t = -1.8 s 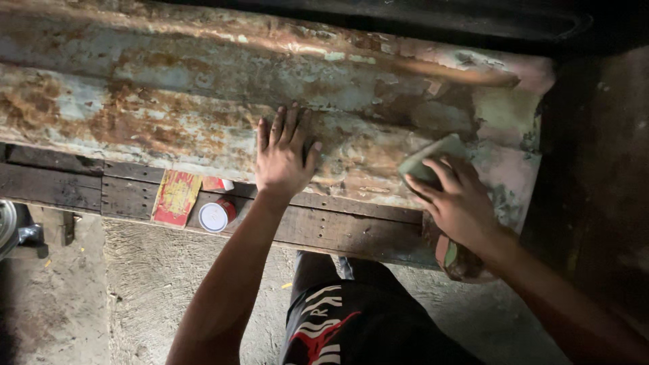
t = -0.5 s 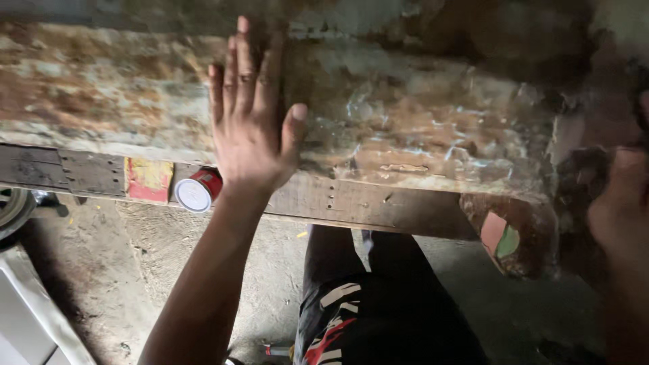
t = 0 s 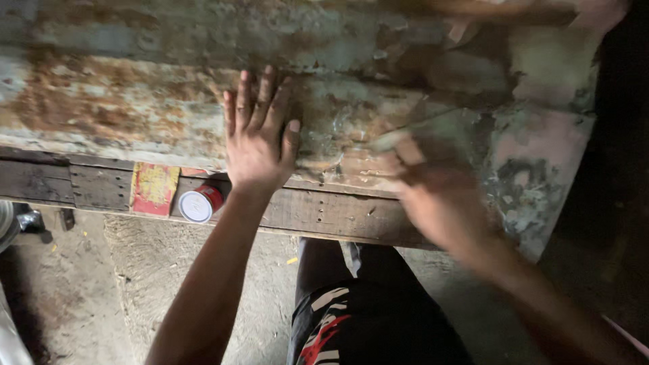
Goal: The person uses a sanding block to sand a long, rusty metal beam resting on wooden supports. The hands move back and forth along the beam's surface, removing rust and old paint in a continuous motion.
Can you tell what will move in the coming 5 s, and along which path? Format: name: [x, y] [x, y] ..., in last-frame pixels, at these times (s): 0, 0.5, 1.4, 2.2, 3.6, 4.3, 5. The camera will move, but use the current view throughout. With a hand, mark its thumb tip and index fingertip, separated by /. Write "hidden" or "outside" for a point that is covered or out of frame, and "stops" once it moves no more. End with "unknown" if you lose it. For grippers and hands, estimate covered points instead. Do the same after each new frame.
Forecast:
gray-green sanding pad: [431, 147] [399, 158] [428, 150] [416, 142] [402, 99] [397, 132] [497, 130]
left hand: [294, 116]/[285, 75] [292, 117]/[278, 72] [293, 116]/[277, 84] [296, 120]/[277, 79] [292, 116]/[274, 71] [289, 114]/[273, 68] [287, 120]/[279, 79]
right hand: [427, 182]/[432, 185] [377, 199]/[372, 178] [394, 178]/[398, 146] [376, 169]/[375, 129] [368, 138]/[366, 108] [377, 177]/[368, 151] [455, 151]/[460, 141]

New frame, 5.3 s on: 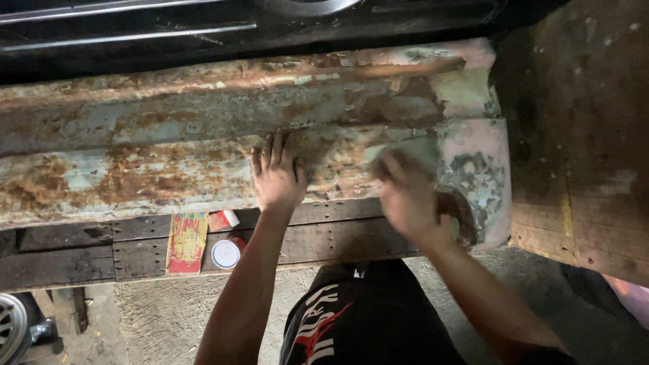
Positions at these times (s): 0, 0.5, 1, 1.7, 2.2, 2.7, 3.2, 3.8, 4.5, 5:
gray-green sanding pad: [403, 160] [435, 152] [428, 154] [432, 127] [429, 118] [428, 134] [432, 143] [428, 155] [435, 142] [439, 134]
left hand: [298, 166]/[289, 133] [299, 168]/[288, 135] [298, 164]/[286, 133] [299, 160]/[290, 130] [303, 157]/[291, 131] [303, 156]/[288, 131] [335, 155]/[319, 126] stops
right hand: [388, 182]/[387, 163] [411, 171]/[413, 157] [405, 174]/[405, 154] [408, 151]/[414, 140] [407, 140]/[409, 124] [404, 159]/[408, 140] [407, 165]/[413, 152] [405, 181]/[405, 156] [411, 163]/[411, 141] [418, 156]/[417, 136]

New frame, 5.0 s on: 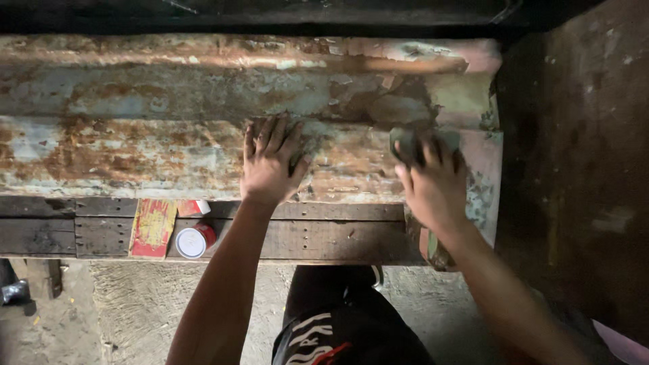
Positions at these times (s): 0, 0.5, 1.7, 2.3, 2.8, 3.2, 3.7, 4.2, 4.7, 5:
gray-green sanding pad: [424, 148] [424, 132] [411, 167] [412, 148] [413, 151] [413, 150] [413, 151] [416, 148] [417, 143] [408, 179]
right hand: [399, 170]/[400, 147] [395, 158]/[400, 139] [381, 180]/[387, 155] [379, 170]/[386, 146] [380, 170]/[389, 145] [378, 170]/[388, 144] [379, 171]/[389, 147] [383, 163]/[390, 142] [385, 166]/[391, 141] [379, 192]/[389, 165]

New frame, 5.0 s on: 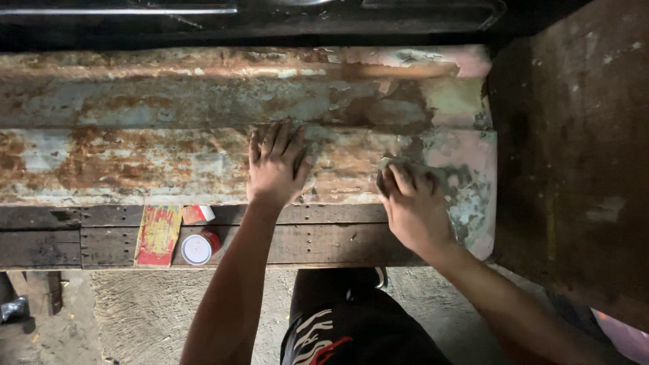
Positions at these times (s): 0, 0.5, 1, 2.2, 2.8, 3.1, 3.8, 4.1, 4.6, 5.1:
gray-green sanding pad: [409, 178] [408, 177] [412, 171] [417, 159] [430, 176] [412, 160] [409, 152] [402, 178] [404, 177] [406, 168]
right hand: [382, 192]/[391, 165] [384, 190]/[391, 166] [383, 185]/[392, 164] [393, 183]/[397, 161] [405, 200]/[400, 168] [386, 181]/[392, 159] [378, 176]/[389, 157] [381, 197]/[384, 175] [382, 193]/[386, 174] [382, 189]/[389, 171]

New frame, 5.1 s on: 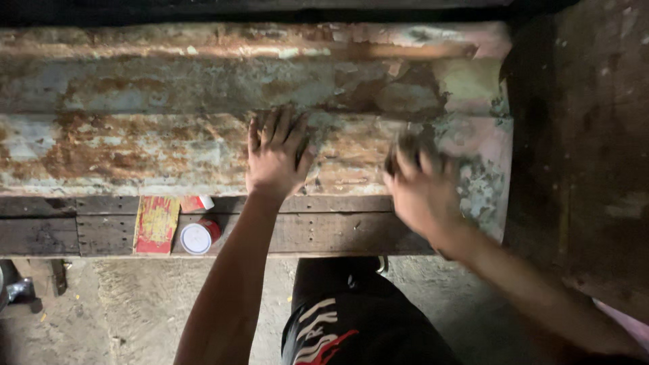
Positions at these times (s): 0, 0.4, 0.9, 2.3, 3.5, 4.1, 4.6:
gray-green sanding pad: [416, 158] [413, 172] [500, 116] [380, 167] [373, 169] [365, 166] [383, 144]
left hand: [311, 147]/[301, 114] [309, 147]/[301, 113] [313, 148]/[305, 114] [313, 143]/[305, 106] [254, 138]/[235, 105] [259, 140]/[238, 105] [264, 142]/[244, 108]
right hand: [389, 180]/[397, 161] [388, 191]/[400, 179] [494, 122]/[486, 128] [372, 179]/[367, 162] [362, 205]/[354, 174] [361, 186]/[351, 170] [373, 165]/[379, 149]

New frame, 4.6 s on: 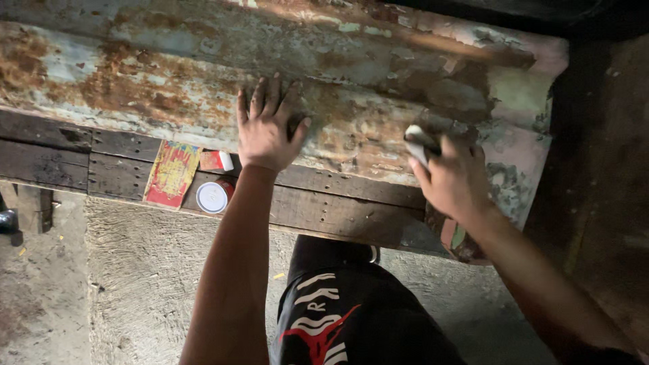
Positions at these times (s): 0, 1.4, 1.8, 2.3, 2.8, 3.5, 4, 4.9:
gray-green sanding pad: [428, 145] [415, 144] [430, 115] [400, 145] [426, 130] [413, 134] [420, 155] [418, 147]
left hand: [308, 121]/[295, 81] [334, 115]/[321, 76] [334, 117]/[323, 78] stops
right hand: [413, 164]/[422, 149] [413, 153]/[394, 136] [416, 134]/[396, 126] [402, 153]/[388, 138] [409, 150]/[403, 128] [401, 157]/[390, 129] [402, 167]/[397, 141] [391, 164]/[402, 134]

